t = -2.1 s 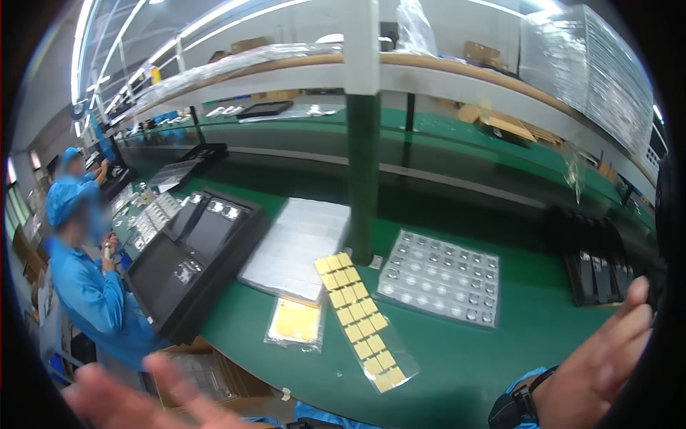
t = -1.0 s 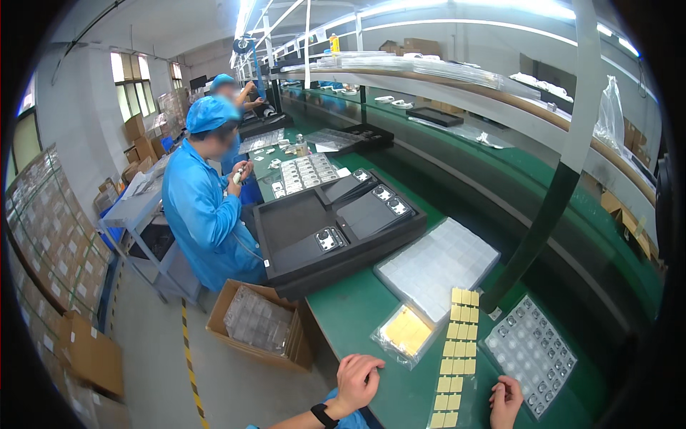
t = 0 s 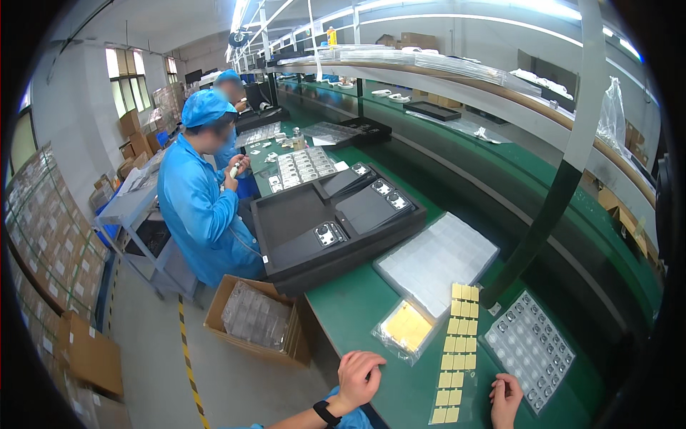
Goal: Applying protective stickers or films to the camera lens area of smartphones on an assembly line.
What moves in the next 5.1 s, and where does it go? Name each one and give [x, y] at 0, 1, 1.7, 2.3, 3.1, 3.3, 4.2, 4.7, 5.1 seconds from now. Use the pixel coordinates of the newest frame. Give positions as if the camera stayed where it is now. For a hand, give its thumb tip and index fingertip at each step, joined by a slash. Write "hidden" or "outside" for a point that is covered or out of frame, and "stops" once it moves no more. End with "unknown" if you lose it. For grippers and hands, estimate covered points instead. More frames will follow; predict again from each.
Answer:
left hand: [375, 365]/[382, 362] [368, 366]/[375, 364] [372, 366]/[380, 364] [370, 364]/[377, 364] [356, 413]/[343, 394] [356, 407]/[346, 392] [331, 427]/[329, 421] [342, 428]/[338, 417] outside
right hand: [501, 383]/[498, 375] [516, 400]/[514, 385] unknown

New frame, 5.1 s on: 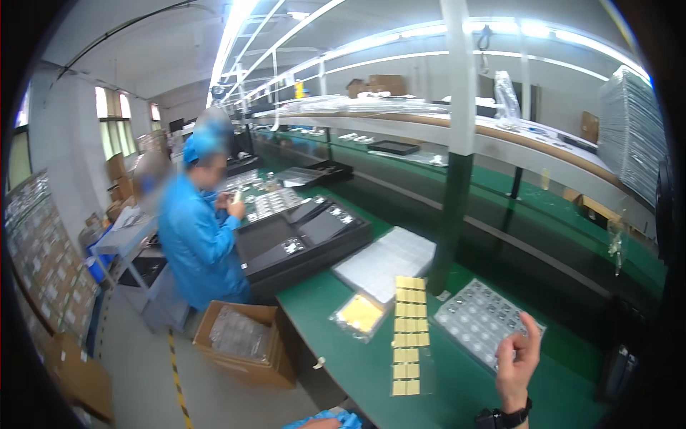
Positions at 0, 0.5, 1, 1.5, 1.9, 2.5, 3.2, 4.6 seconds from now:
left hand: outside [357, 428]/[351, 421] [330, 421]/[336, 416] [334, 368]/[343, 362] [360, 351]/[367, 351] [367, 340]/[372, 344] [358, 333]/[362, 331] [438, 321]/[443, 324]
right hand: [503, 345]/[521, 317] [452, 349]/[454, 333] [453, 355]/[449, 349] [456, 361]/[451, 358] [463, 361]/[458, 357] [460, 352]/[457, 346] [444, 354]/[441, 350] [443, 349]/[441, 351]

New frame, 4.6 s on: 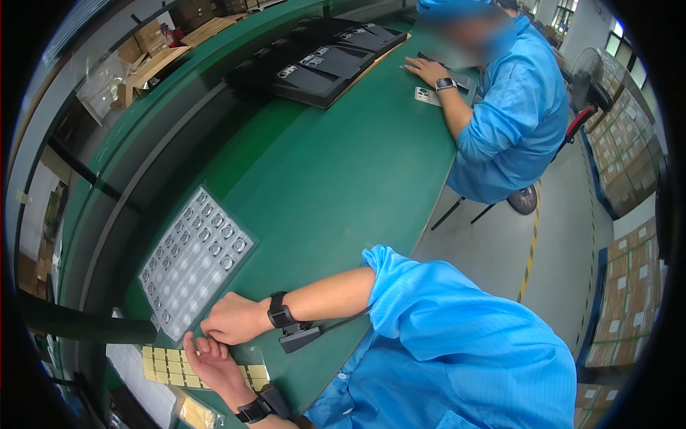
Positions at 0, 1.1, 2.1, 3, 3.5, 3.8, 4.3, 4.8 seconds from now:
left hand: [185, 341]/[189, 331] [181, 351]/[183, 343] [354, 422]/[356, 416] [334, 405]/[338, 401] [315, 391]/[311, 390] [317, 388]/[312, 386] [307, 409]/[317, 403] outside
right hand: [217, 332]/[220, 331] [219, 330]/[217, 329] [227, 317]/[222, 320] [223, 318]/[220, 320] [227, 324]/[225, 327] [228, 317]/[225, 320] [231, 311]/[228, 315] [231, 309]/[229, 313]

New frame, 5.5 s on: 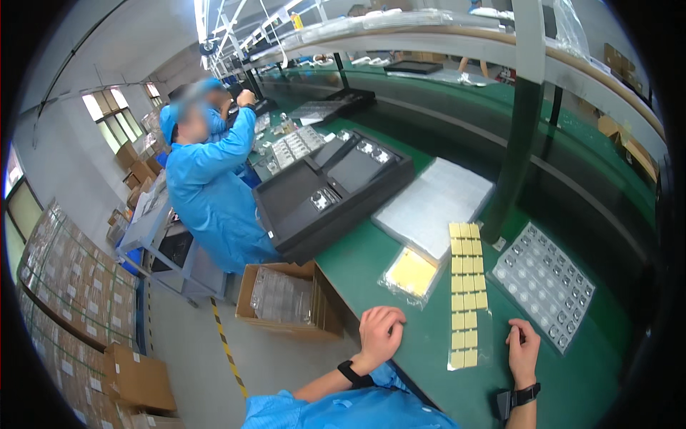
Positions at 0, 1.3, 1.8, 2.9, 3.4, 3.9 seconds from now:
left hand: [398, 320]/[401, 319] [384, 319]/[392, 316] [383, 319]/[390, 316] [394, 320]/[400, 320] unknown

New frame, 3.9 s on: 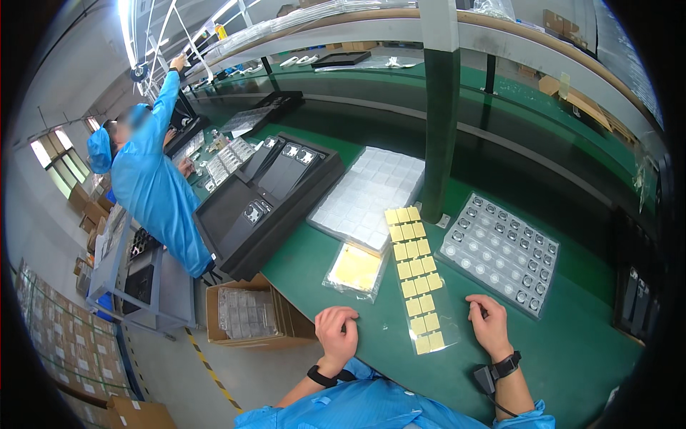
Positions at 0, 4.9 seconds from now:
left hand: [348, 318]/[355, 317] [501, 313]/[506, 315]
right hand: [474, 305]/[470, 300] [489, 312]/[483, 312]

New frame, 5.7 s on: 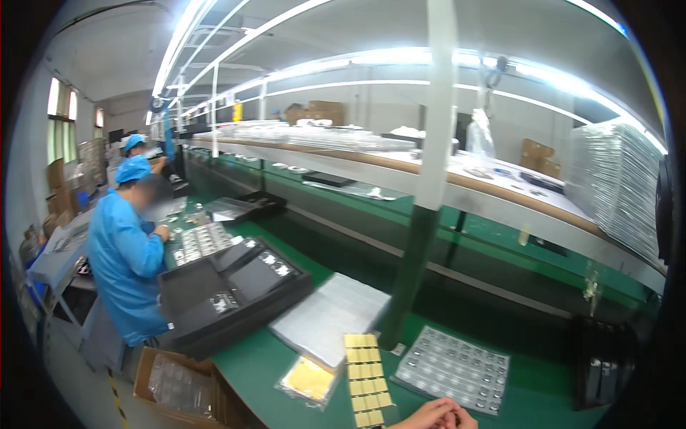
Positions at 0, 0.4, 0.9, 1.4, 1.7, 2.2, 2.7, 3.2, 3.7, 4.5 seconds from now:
left hand: [452, 405]/[457, 409] [456, 404]/[460, 408] [437, 405]/[443, 407] [436, 401]/[440, 408] [435, 400]/[439, 406] [437, 402]/[442, 407] [436, 408]/[442, 410] [448, 420]/[452, 407] [445, 428]/[454, 409] outside/[451, 415]
right hand: [450, 414]/[453, 407] [451, 412]/[453, 407] [437, 415]/[440, 404] [438, 415]/[438, 412] [437, 414]/[438, 411] [441, 414]/[439, 413] [451, 408]/[454, 398] [455, 405]/[453, 399] [441, 414]/[453, 398] [434, 417]/[446, 400]

